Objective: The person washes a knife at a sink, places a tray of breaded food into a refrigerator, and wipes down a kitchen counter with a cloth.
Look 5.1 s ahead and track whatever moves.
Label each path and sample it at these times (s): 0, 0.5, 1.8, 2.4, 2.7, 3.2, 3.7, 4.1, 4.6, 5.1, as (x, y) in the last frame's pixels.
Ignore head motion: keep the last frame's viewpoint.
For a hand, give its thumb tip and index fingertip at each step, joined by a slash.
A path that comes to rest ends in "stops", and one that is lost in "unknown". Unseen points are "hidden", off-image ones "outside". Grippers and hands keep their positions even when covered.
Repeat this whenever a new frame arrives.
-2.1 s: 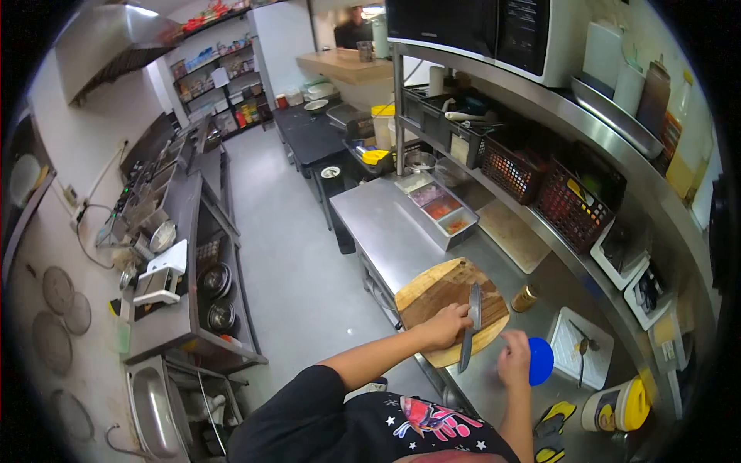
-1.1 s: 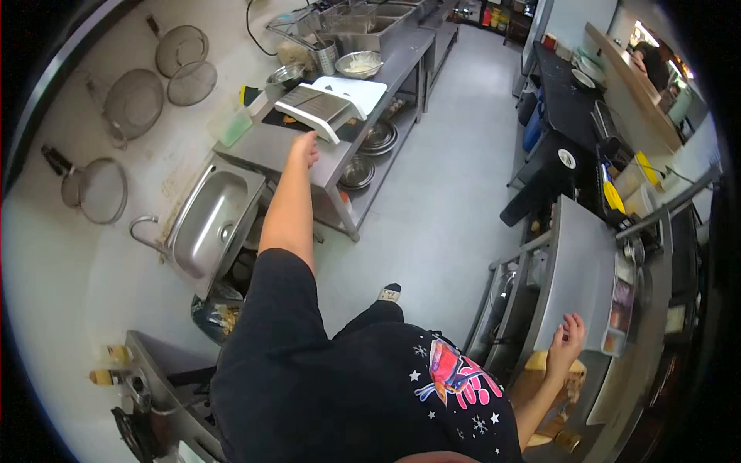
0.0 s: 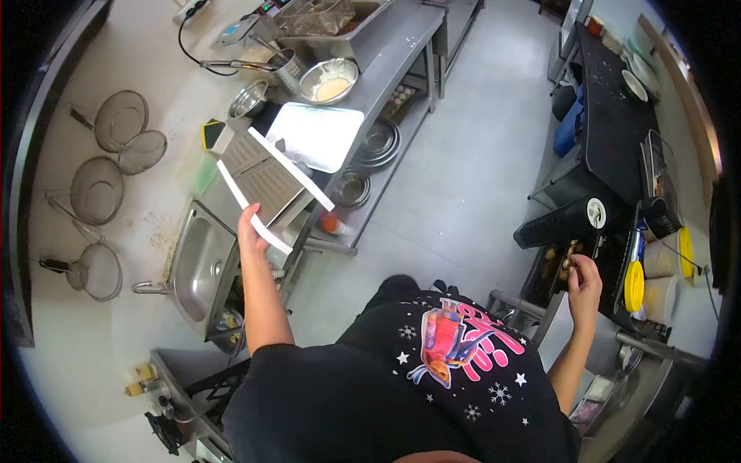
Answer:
white and steel mandoline slicer: (269, 185) (405, 31) hidden hidden hidden hidden hidden hidden hidden hidden
wooden spatula: (264, 178) (264, 178) (264, 178) (264, 178) (264, 178) (264, 178) (264, 178) (271, 175) (281, 155) (227, 362)
metal spoon: hidden hidden hidden (265, 154) (265, 154) (265, 154) (260, 158) (255, 158) (262, 148) (220, 353)
left hand: (258, 200)/(260, 201) (356, 47)/(357, 52) unknown
right hand: (574, 271)/(575, 259) (589, 172)/(588, 163) (609, 196)/(613, 202) (507, 136)/(505, 147) (371, 127)/(372, 140) (364, 129)/(365, 137) (274, 179)/(268, 166) (266, 176)/(270, 163) (275, 162)/(271, 158) (229, 348)/(229, 350)

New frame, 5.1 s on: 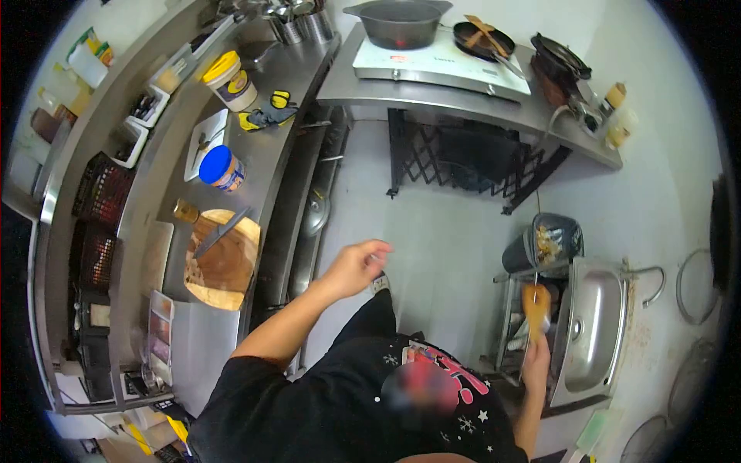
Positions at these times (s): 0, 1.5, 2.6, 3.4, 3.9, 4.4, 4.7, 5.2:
wooden spatula: (536, 310) outside hidden hidden hidden hidden hidden hidden
metal spoon: (545, 328) (328, 56) (150, 126) hidden hidden hidden hidden hidden
white tray of breaded food: (156, 255) (156, 255) (156, 255) (156, 255) (156, 255) (157, 262) (168, 263) (170, 270)
left hand: (381, 260)/(386, 248) outside (188, 246)/(181, 249) (299, 313)/(295, 323) (340, 424)/(336, 427) (284, 430)/(282, 430) (178, 365)/(175, 363) (150, 312)/(152, 314)
right hand: (532, 349)/(533, 340) (333, 61)/(334, 65) (172, 125)/(160, 129) (119, 140)/(113, 138) (164, 244)/(156, 244) (168, 231)/(172, 231) stops

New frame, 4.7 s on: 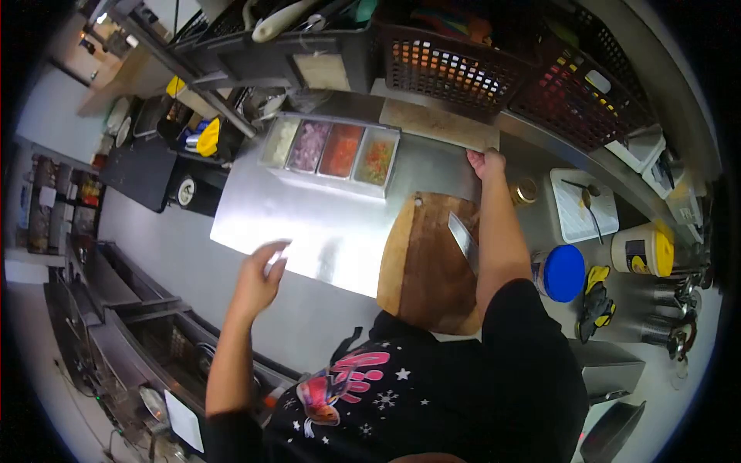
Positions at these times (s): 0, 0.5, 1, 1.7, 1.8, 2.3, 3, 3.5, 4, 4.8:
white tray of breaded food: (440, 125) (431, 135) (429, 132) (371, 169) (340, 199) (196, 313) (101, 270) (80, 241) (77, 221) (66, 200)
left hand: (283, 260)/(285, 246) (365, 103)/(363, 103) (369, 98)/(368, 95) (278, 183)/(288, 181) (250, 223)/(260, 217) (143, 353)/(153, 333) (85, 317)/(85, 298) (68, 278)/(71, 259) (64, 240)/(67, 231) (56, 213)/(57, 206)
right hand: (485, 144)/(482, 143) (485, 146)/(485, 141) (481, 148)/(489, 138) (448, 222)/(453, 190) (418, 252)/(424, 215) (222, 313)/(214, 285) (80, 237)/(80, 233) (71, 225)/(72, 218) (68, 205)/(68, 203) (58, 189)/(60, 189)

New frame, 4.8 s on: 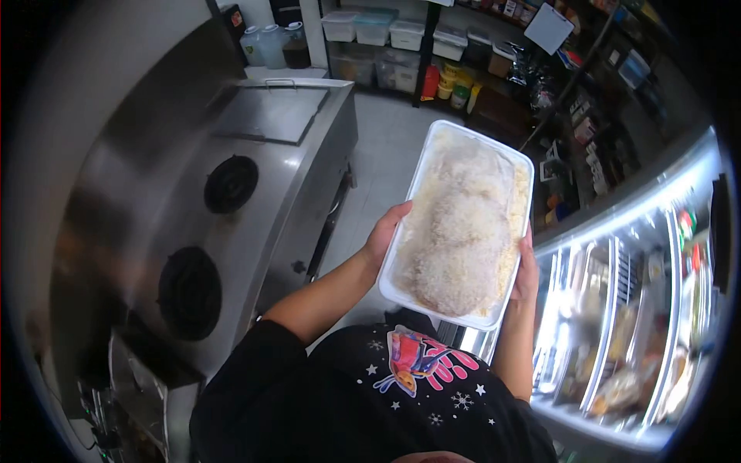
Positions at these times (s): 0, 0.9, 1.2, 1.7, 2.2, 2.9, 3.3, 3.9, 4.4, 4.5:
white tray of breaded food: (459, 225) (433, 34) (411, 12) outside outside (317, 7) (311, 12) hidden hidden hidden
left hand: (408, 204)/(441, 206) (413, 25)/(427, 29) (392, 9)/(402, 12) outside/(337, 0) outside/(314, 2) (327, 6)/(313, 9) (329, 8)/(312, 12) unknown
right hand: (522, 238)/(516, 213) (465, 34)/(459, 33) (437, 8)/(430, 8) outside outside (310, 2)/(305, 6) outside outside outside outside

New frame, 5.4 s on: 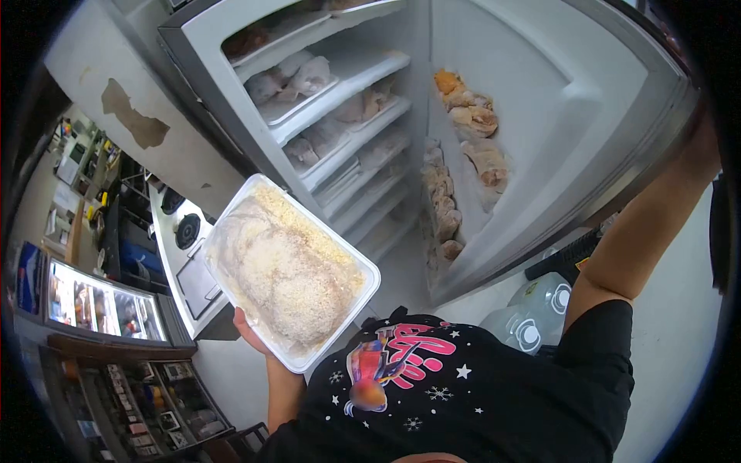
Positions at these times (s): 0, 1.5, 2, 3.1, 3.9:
white tray of breaded food: (289, 272) (429, 136) (384, 60) (355, 38) hidden
gray freezer door with labels: (544, 145) (552, 133) (548, 119) (551, 106) (356, 123)
left hand: (241, 308)/(268, 263) (348, 146)/(377, 125) (343, 86)/(362, 71) (350, 298)/(348, 294) (307, 364)/(305, 364)

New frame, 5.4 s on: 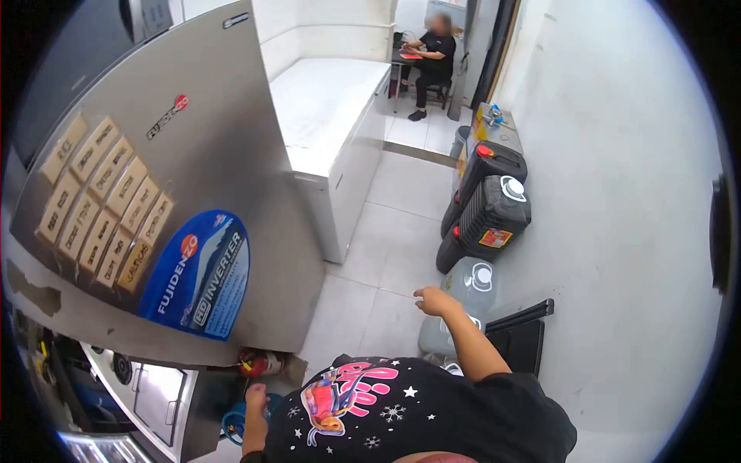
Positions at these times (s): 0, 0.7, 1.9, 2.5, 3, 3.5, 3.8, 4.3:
gray freezer door with labels: (191, 203) (191, 203) (155, 234) (184, 215) (195, 228) (204, 322) stops
left hand: (265, 386)/(265, 387) (270, 369)/(268, 368) outside (266, 441)/(271, 442) (274, 444)/(279, 445) unknown

